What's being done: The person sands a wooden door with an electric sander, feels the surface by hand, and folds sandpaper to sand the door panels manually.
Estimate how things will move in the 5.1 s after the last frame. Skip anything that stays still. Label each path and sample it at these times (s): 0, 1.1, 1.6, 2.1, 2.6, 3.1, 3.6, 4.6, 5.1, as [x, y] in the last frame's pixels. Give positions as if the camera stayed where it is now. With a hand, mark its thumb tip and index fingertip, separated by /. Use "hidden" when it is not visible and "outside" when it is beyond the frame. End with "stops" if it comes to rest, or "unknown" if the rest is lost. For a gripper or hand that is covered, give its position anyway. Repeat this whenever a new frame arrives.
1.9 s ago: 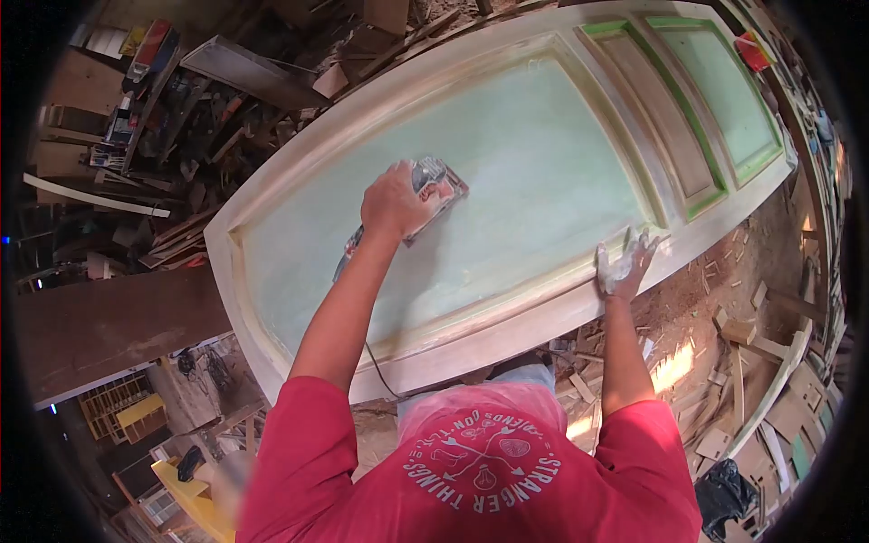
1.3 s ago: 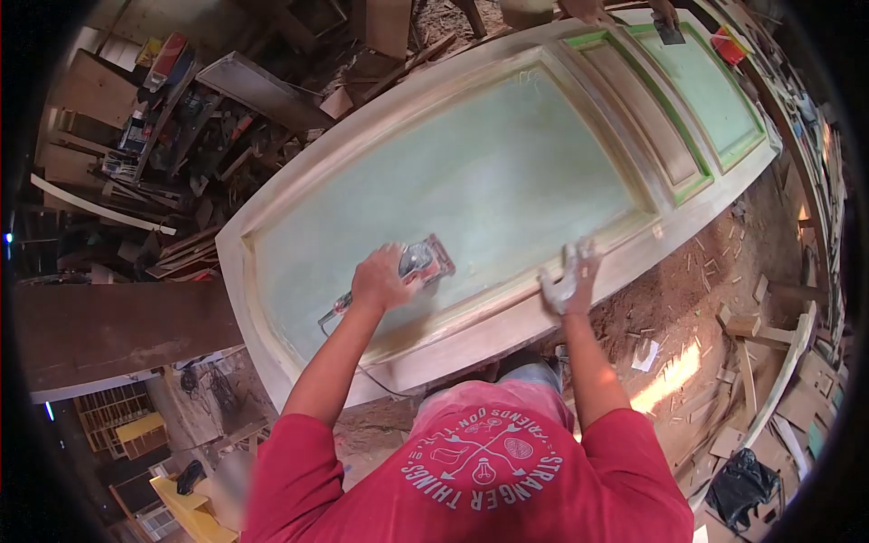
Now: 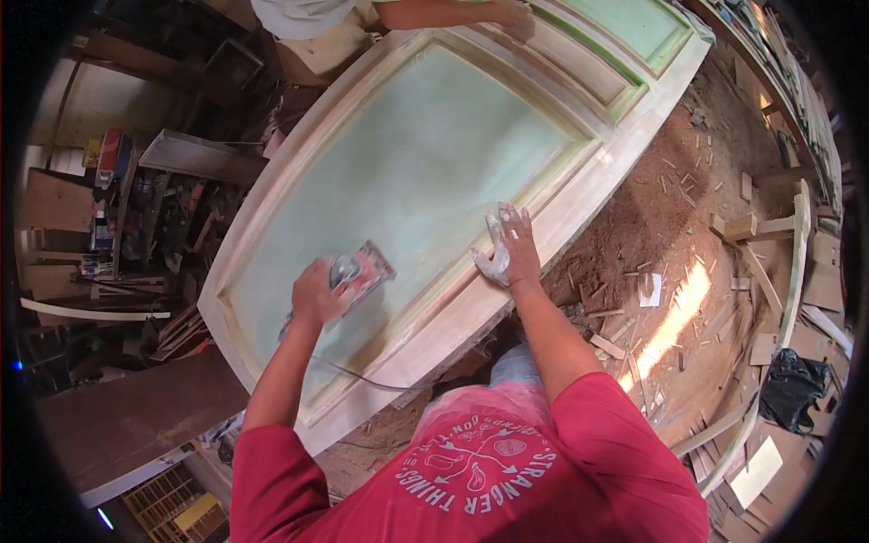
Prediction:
red and grey electric sander: [345, 280] [520, 159] [519, 156] [422, 255] [413, 272] [510, 175] [535, 147] [385, 311] [455, 231]
left hand: [349, 284]/[330, 269] [555, 153]/[530, 132] [566, 145]/[542, 124] [459, 248]/[441, 226] [445, 265]/[424, 247] [544, 168]/[523, 152] [566, 147]/[543, 126] [415, 304]/[394, 283] [485, 226]/[467, 201]
right hand: [477, 246]/[492, 208] [534, 99]/[534, 112] [534, 102]/[533, 120] [429, 201]/[443, 219] [419, 237]/[432, 229] [520, 144]/[525, 147] [544, 105]/[544, 120] [395, 270]/[388, 276] [466, 199]/[473, 192]

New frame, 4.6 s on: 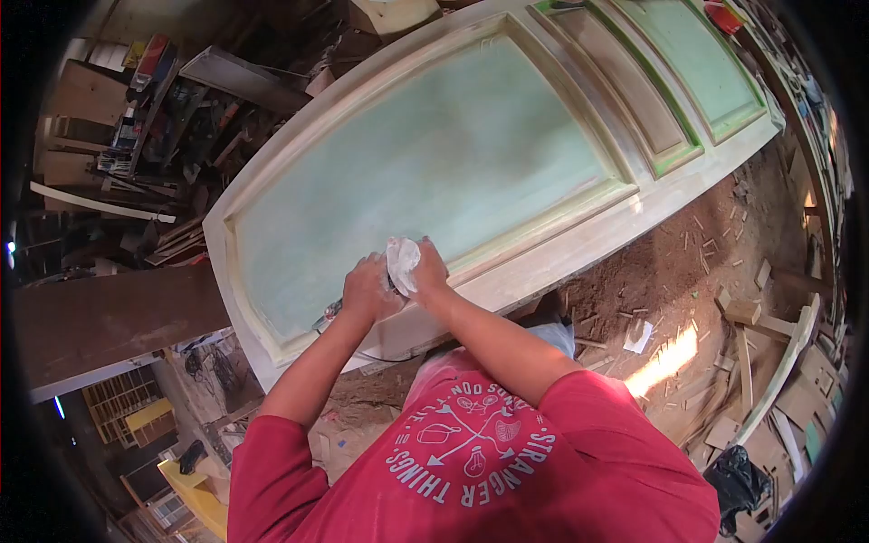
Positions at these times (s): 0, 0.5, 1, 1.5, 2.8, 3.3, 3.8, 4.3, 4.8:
red and grey electric sander: [376, 286] [465, 232] [560, 179] [518, 198] [515, 188] [575, 148] [578, 167] [557, 114] [536, 95]
left hand: [406, 289]/[392, 263] [495, 237]/[485, 207] [592, 186]/[578, 160] [554, 203]/[540, 174] [548, 192]/[533, 168] [608, 153]/[591, 131] [612, 173]/[596, 147] [598, 111]/[574, 93] [574, 80]/[549, 69]
right hand: [397, 250]/[388, 254] [485, 204]/[495, 199] [582, 145]/[579, 156] [537, 162]/[538, 172] [542, 147]/[537, 160] [593, 115]/[587, 124] [602, 134]/[596, 144] [565, 85]/[563, 91] [539, 64]/[538, 70]

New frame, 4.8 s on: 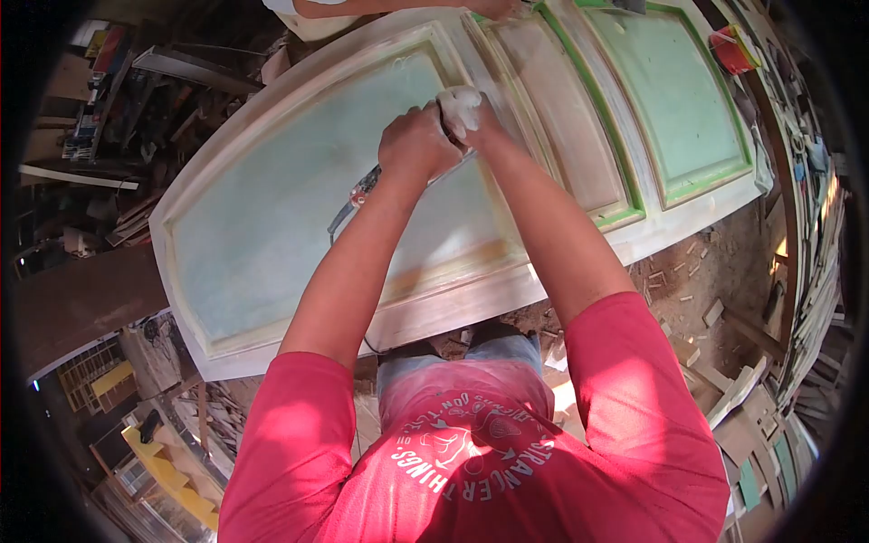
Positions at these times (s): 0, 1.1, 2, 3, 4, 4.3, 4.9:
red and grey electric sander: [417, 149] [323, 295] [397, 253] [257, 327] [261, 312] [318, 286] [413, 253]
left hand: [460, 138]/[436, 119] [350, 308]/[336, 276] [431, 268]/[417, 235] [275, 336]/[266, 314] [284, 322]/[277, 296] [342, 304]/[339, 273] [447, 267]/[437, 241]
right hand: [435, 104]/[439, 108] [342, 266]/[346, 255] [433, 215]/[429, 209] [248, 296]/[276, 303] [264, 293]/[279, 292] [338, 263]/[349, 268] [448, 210]/[455, 228]

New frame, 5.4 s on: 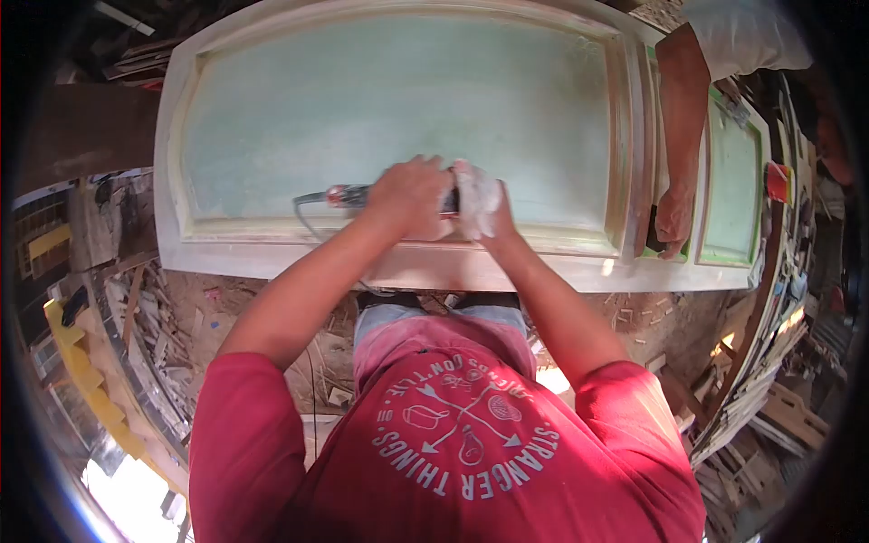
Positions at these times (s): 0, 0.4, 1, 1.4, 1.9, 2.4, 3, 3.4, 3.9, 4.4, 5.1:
red and grey electric sander: [410, 202] [264, 214] [337, 195] [481, 173] [421, 197] [251, 213] [210, 192] [303, 152] [530, 164] [602, 142] [469, 49]
left hand: [442, 218]/[438, 186] [292, 225]/[284, 194] [364, 219]/[364, 177] [520, 197]/[521, 163] [454, 218]/[456, 179] [273, 225]/[272, 190] [224, 188]/[216, 169] [318, 131]/[311, 118] [518, 135]/[529, 120] [463, 188]/[445, 142] [303, 174]/[266, 141]
right hand: [459, 162]/[454, 187] [278, 177]/[296, 196] [376, 163]/[375, 173] [544, 146]/[532, 167] [474, 157]/[465, 184] [268, 172]/[281, 182] [229, 156]/[222, 141] [321, 122]/[337, 114] [516, 124]/[562, 132] [600, 124]/[628, 119] [444, 24]/[493, 15]

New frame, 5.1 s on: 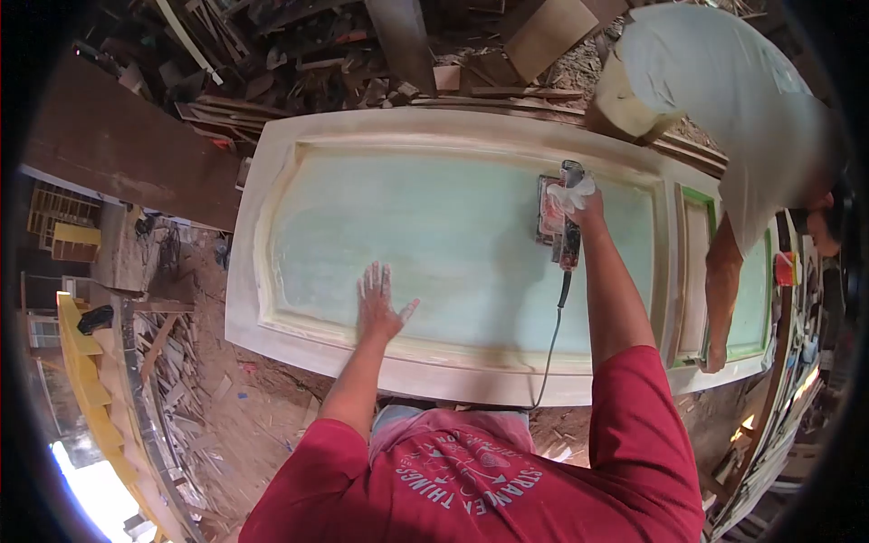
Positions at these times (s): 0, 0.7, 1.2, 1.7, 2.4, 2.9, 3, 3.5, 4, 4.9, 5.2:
red and grey electric sander: [563, 212] [362, 188] [461, 196] [612, 235] [439, 245] [300, 274] [301, 290] [459, 322] [605, 327] [395, 312] [291, 306]
left hand: [415, 300]/[383, 263] [347, 278]/[318, 248] [352, 279]/[321, 248] unknown
right hand: [549, 190]/[582, 181] [343, 179]/[364, 156] [442, 171]/[462, 163] [613, 202]/[624, 194] [428, 226]/[449, 207] [285, 269]/[300, 246] [285, 286]/[300, 262] [443, 315]/[470, 288] [609, 304]/[624, 302] [387, 312]/[400, 280] [285, 313]/[290, 284]

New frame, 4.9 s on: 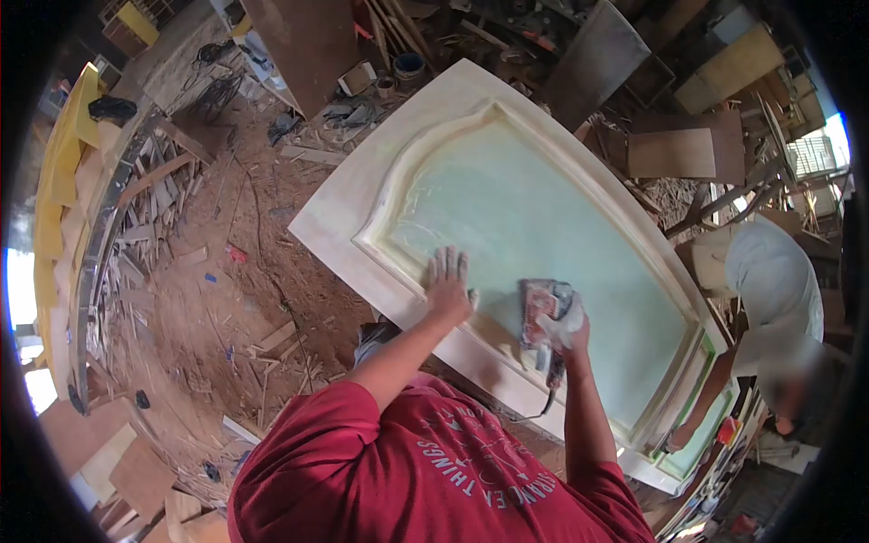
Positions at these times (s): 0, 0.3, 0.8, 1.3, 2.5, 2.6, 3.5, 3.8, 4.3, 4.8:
red and grey electric sander: [546, 319] [451, 257] [428, 256] [535, 326] [403, 283] [383, 270] [579, 413] [608, 432] [555, 381] [449, 309]
left hand: [475, 289]/[462, 252] [403, 246]/[397, 227] [378, 283]/[379, 257] [403, 303]/[415, 280] [345, 279]/[345, 263] [333, 262]/[330, 249] [475, 349]/[489, 339] [482, 347]/[488, 339] [429, 304]/[430, 293] [387, 273]/[392, 261]
right hand: [543, 316]/[562, 296] [442, 261]/[461, 235] [420, 266]/[432, 229] [531, 339]/[549, 302] [388, 290]/[392, 253] [365, 276]/[371, 245] [565, 422]/[598, 407] [606, 433]/[626, 426] [547, 388]/[565, 360] [425, 303]/[436, 275]

